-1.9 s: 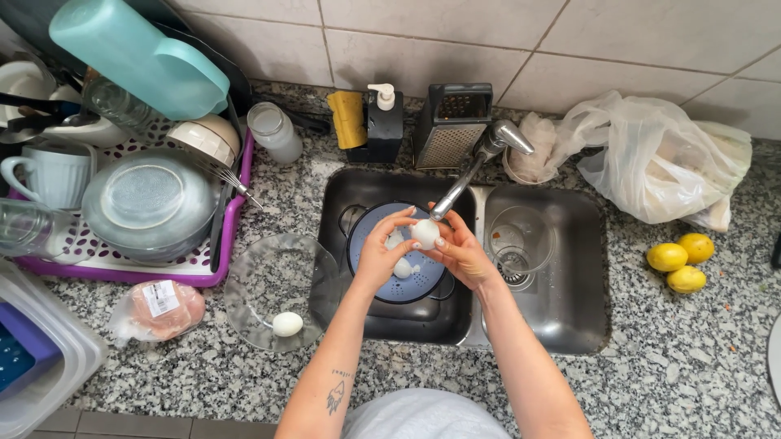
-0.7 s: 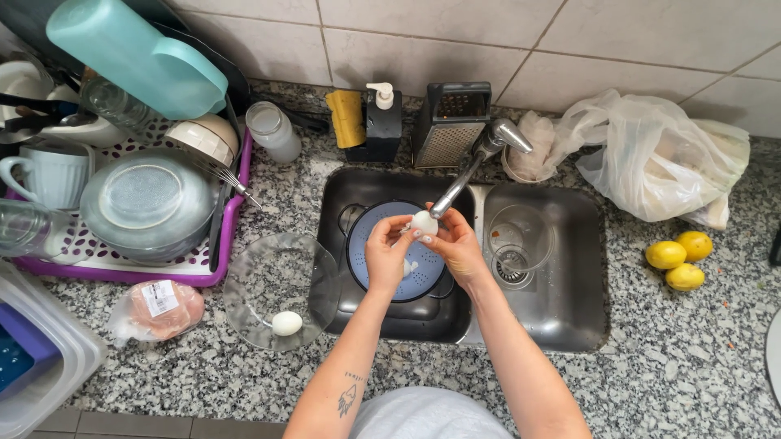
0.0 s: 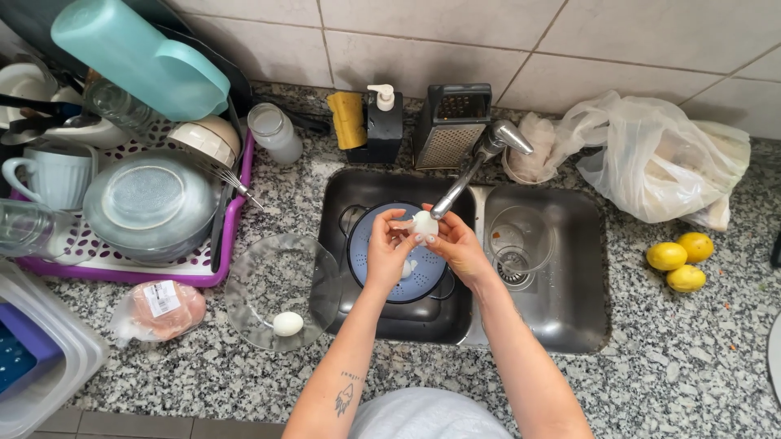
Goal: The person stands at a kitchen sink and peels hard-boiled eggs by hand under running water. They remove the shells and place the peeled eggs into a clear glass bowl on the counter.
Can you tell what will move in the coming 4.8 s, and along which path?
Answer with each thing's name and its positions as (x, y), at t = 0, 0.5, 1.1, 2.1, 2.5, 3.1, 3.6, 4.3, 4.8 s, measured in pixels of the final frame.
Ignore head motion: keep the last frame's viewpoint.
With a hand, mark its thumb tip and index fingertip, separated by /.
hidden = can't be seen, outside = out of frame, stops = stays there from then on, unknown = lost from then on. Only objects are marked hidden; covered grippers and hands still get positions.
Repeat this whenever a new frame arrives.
white hard-boiled egg: (425, 226) (425, 225) (424, 227) (421, 228) (428, 222) (415, 253) (276, 271) (268, 317) (268, 317)
white hard-boiled egg: (401, 268) (401, 268) (401, 268) (401, 268) (401, 268) (400, 268) (399, 268) (473, 246) (473, 243)
left hand: (422, 235)/(401, 214) (418, 235)/(410, 215) (419, 236)/(412, 216) (411, 234)/(413, 228) (392, 239)/(392, 228) (428, 266)/(423, 236) (296, 277)/(281, 255) (247, 267)/(237, 257) (378, 270)/(381, 260)
right hand: (423, 239)/(426, 206) (414, 246)/(423, 208) (416, 249)/(422, 211) (429, 220)/(421, 208) (441, 218)/(432, 213) (427, 255)/(431, 231) (401, 276)/(405, 258) (478, 254)/(472, 235) (472, 252)/(472, 232)

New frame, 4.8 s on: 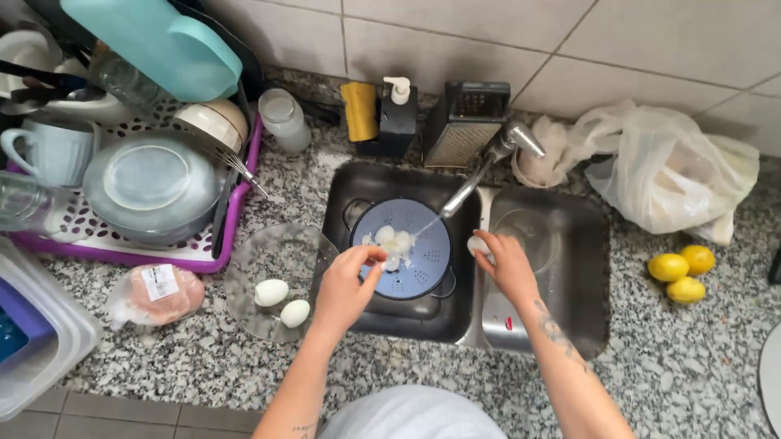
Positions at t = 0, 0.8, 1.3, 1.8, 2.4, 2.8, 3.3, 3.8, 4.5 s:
white hard-boiled egg: (477, 245) (477, 244) (442, 233) (438, 226) stops
left hand: (382, 268)/(386, 258) (419, 267)/(420, 256) (426, 227)/(425, 225) (431, 229)/(430, 210) (426, 221)/(423, 206) (419, 223)/(417, 208) (414, 224)/(416, 217) (429, 239)/(419, 210) (424, 228)/(419, 221)
right hand: (475, 253)/(476, 234) (480, 234)/(480, 231) (448, 241)/(454, 221) (437, 235)/(445, 214) (433, 233)/(442, 211) (429, 236)/(439, 213) (436, 230)/(443, 211) (443, 228)/(436, 213) (440, 223)/(437, 211)

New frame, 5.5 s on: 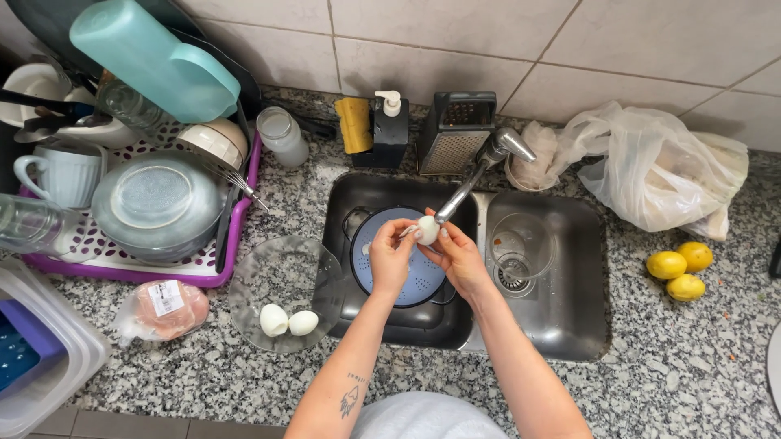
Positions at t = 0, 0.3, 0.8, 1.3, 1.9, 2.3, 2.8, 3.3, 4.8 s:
white hard-boiled egg: (427, 229) (429, 231) (428, 230) (430, 230) (439, 223) (418, 251) (322, 287) (321, 304) (321, 304)
left hand: (422, 231)/(415, 224) (420, 233)/(421, 217) (427, 237)/(418, 228) (425, 237)/(422, 219) (403, 237)/(402, 235) (399, 283)/(404, 271) (395, 277)/(395, 270) (411, 256)/(404, 243) (428, 226)/(430, 212)
right hand: (438, 229)/(429, 214) (430, 233)/(428, 213) (434, 227)/(427, 214) (431, 227)/(427, 212) (444, 218)/(437, 211) (406, 263)/(414, 238) (328, 299)/(320, 274) (455, 262)/(455, 253) (438, 230)/(443, 217)

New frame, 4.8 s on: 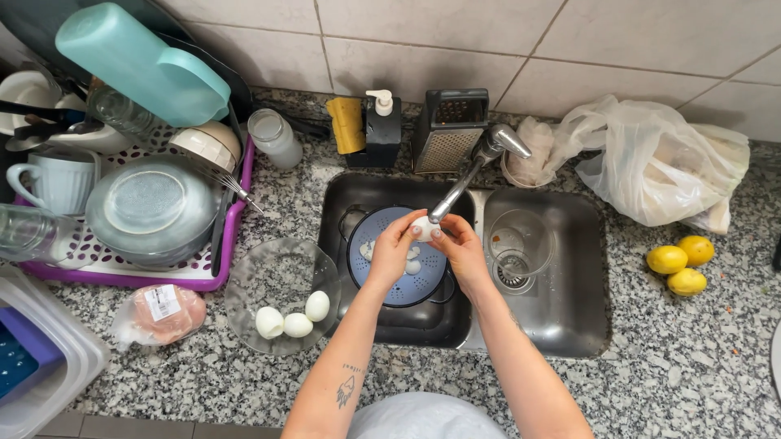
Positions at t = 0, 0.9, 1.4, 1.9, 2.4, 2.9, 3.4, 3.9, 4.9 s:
white hard-boiled egg: (425, 228) (430, 231) (431, 240) (433, 245) (430, 239) (418, 228) (422, 232) stops
left hand: (421, 225)/(424, 211) (417, 226)/(425, 215) (429, 242)/(425, 227) (432, 249)/(421, 239) (419, 240)/(419, 226) (412, 227)/(409, 223) (415, 233)/(414, 224) (417, 236)/(418, 227) (417, 236)/(416, 231)
right hand: (432, 229)/(436, 216) (445, 226)/(437, 218) (447, 232)/(431, 224) (444, 234)/(428, 229) (446, 235)/(431, 224) (432, 228)/(425, 215) (429, 240)/(431, 220) (423, 249)/(436, 220) (438, 234)/(434, 222)

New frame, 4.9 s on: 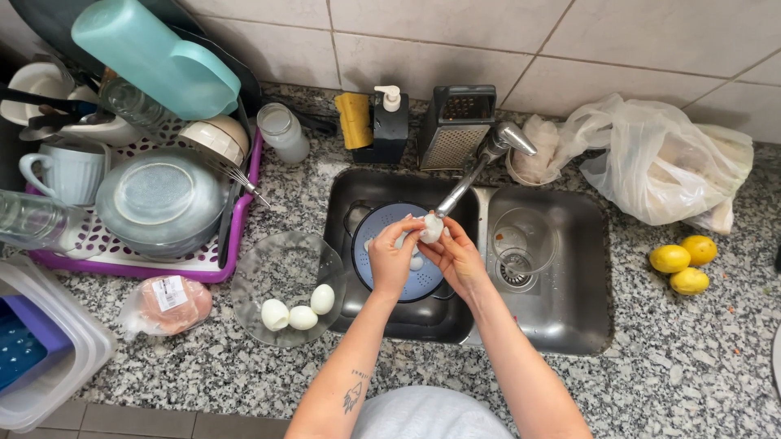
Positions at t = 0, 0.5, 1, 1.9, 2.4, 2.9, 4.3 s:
left hand: (424, 231)/(423, 226) (425, 230)/(424, 223) (418, 229)/(418, 230) (419, 236)/(414, 208) (431, 234)/(419, 213) (422, 227)/(414, 224) (422, 227)/(423, 215)
right hand: (444, 229)/(440, 218) (436, 233)/(438, 216) (435, 224)/(436, 210) (425, 230)/(436, 208) (437, 225)/(434, 215) (428, 232)/(434, 212) (431, 225)/(430, 210)

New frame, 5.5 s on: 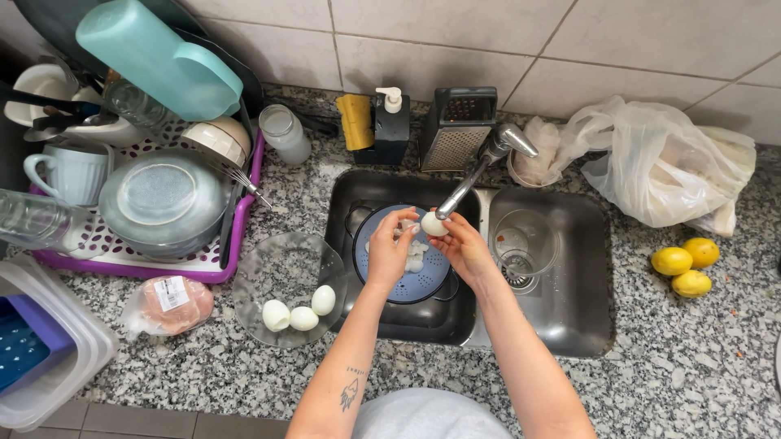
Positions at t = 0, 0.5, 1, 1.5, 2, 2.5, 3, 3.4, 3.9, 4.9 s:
white hard-boiled egg: (434, 223) (384, 258) (294, 249) stops
white hard-boiled egg: hidden hidden hidden (406, 253) (438, 226) (477, 238) (476, 237) (432, 229) stops
left hand: (416, 227)/(416, 217) (412, 268)/(416, 265) (390, 253)/(387, 246) (415, 257)/(388, 235) (419, 221)/(419, 222) (430, 239)/(422, 225) (428, 242)/(424, 236) (428, 228)/(429, 214) (430, 225)/(432, 207) (432, 232)/(423, 226)
right hand: (443, 219)/(436, 211) (408, 263)/(406, 240) (385, 257)/(380, 251) (448, 259)/(443, 244) (436, 237)/(446, 219) (479, 239)/(480, 229) (483, 228)/(483, 229) (433, 242)/(445, 216) (437, 225)/(438, 210) (442, 223)/(435, 212)

